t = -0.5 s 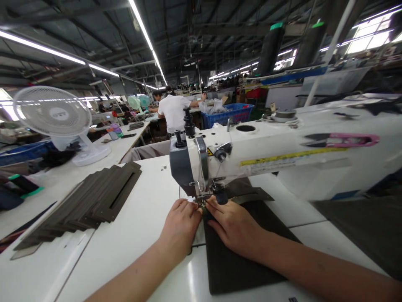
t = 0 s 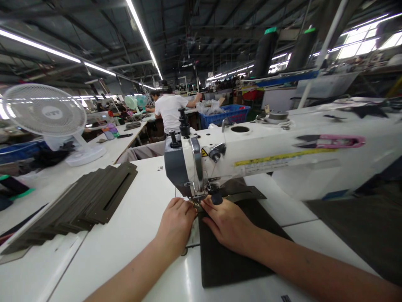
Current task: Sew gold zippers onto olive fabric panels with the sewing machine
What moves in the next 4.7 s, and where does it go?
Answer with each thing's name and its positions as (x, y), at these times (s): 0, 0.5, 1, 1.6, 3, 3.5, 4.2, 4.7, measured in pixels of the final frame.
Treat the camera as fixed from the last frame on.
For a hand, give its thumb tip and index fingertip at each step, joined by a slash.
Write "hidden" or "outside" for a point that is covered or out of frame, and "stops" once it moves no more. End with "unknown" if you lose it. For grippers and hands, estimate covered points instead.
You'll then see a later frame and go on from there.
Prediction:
olive fabric panel with gold zipper: (237, 235) (237, 231) (237, 229) (206, 296) (233, 232) (238, 241) (238, 262) (238, 261)
left hand: (195, 212)/(197, 216) (196, 210)/(195, 215) (192, 210)/(194, 214) (198, 244)/(201, 233) (193, 212)/(196, 212) (191, 253)/(200, 259) (196, 244)/(204, 230) (195, 243)/(201, 238)
right hand: (208, 217)/(200, 208) (207, 216)/(199, 207) (227, 208)/(219, 195) (222, 247)/(227, 266) (221, 281)/(229, 276) (233, 209)/(225, 199) (240, 197)/(232, 194) (242, 201)/(233, 204)

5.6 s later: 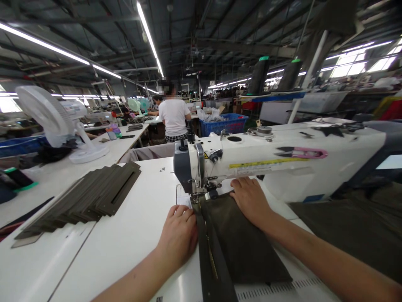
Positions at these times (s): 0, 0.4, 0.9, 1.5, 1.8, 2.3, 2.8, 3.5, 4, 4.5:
olive fabric panel with gold zipper: (234, 243) (230, 243) (226, 249) (228, 242) (225, 240) (227, 236) (227, 226) (222, 210) (218, 214) (218, 213)
left hand: (194, 226)/(200, 227) (193, 222)/(202, 217) (195, 220)/(202, 218) (195, 220)/(201, 216) (193, 240)/(204, 232) (193, 242)/(204, 236) (194, 235)/(205, 233) (196, 214)/(201, 215) (189, 223)/(199, 217) (191, 224)/(202, 218)
right hand: (230, 194)/(228, 193) (206, 222)/(199, 209) (203, 222)/(199, 207) (204, 226)/(200, 219) (213, 224)/(210, 229) (211, 268)/(203, 263) (215, 261)/(202, 257) (207, 230)/(197, 228) (199, 206)/(199, 201) (199, 205)/(202, 203)

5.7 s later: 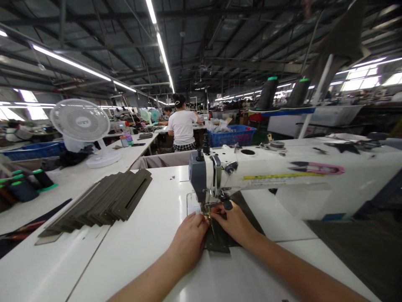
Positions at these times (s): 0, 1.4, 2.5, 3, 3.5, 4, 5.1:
olive fabric panel with gold zipper: (231, 222) (234, 218) (231, 209) (228, 205) (227, 204) (234, 209) (233, 210)
left hand: (203, 232)/(212, 228) (205, 232)/(216, 229) (205, 226)/(211, 225) (208, 221)/(207, 220) (206, 218)/(207, 222) (202, 218)/(204, 220) (203, 232)/(206, 237)
right hand: (214, 213)/(214, 214) (221, 244)/(209, 228) (224, 231)/(215, 224) (223, 211)/(224, 215) (233, 220)/(227, 221) (214, 217)/(216, 218) (220, 231)/(211, 227)

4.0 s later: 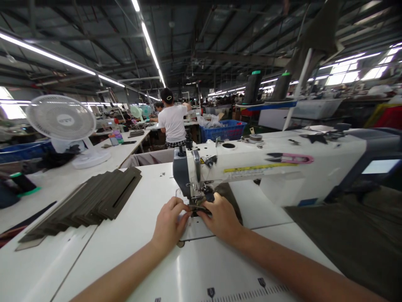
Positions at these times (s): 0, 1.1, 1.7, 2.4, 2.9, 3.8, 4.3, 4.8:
left hand: (187, 212)/(190, 214) (188, 225)/(191, 230) (190, 222)/(199, 220) (194, 222)/(199, 220) (195, 220)/(199, 219) (191, 218)/(198, 217) (191, 214)/(196, 216) (191, 213)/(195, 215)
right hand: (199, 210)/(202, 211) (205, 223)/(197, 220) (205, 224)/(198, 223) (205, 221)/(199, 220) (206, 223)/(200, 219) (205, 215)/(200, 214) (204, 212)/(198, 212) (203, 211)/(199, 212)

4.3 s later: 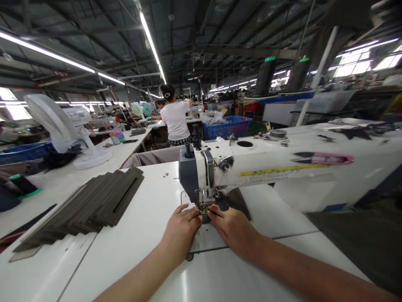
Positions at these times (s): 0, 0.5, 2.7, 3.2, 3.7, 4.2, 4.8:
olive fabric panel with gold zipper: (226, 206) (226, 204) (236, 237) (247, 239) (243, 237) (241, 237) (240, 234)
left hand: (199, 221)/(204, 223) (199, 220)/(203, 222) (280, 272)/(286, 264) (198, 236)/(198, 220) (200, 223)/(203, 223) (201, 220)/(203, 221) (201, 218)/(202, 222)

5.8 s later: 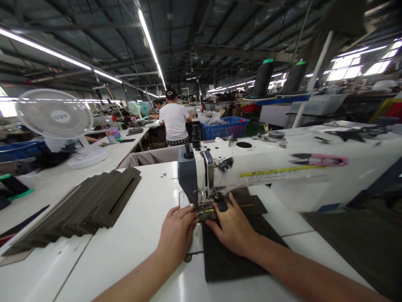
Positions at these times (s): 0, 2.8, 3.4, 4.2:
left hand: (194, 219)/(198, 217) outside (235, 300)/outside (242, 264)/(249, 266)
right hand: (210, 220)/(208, 207) outside outside unknown

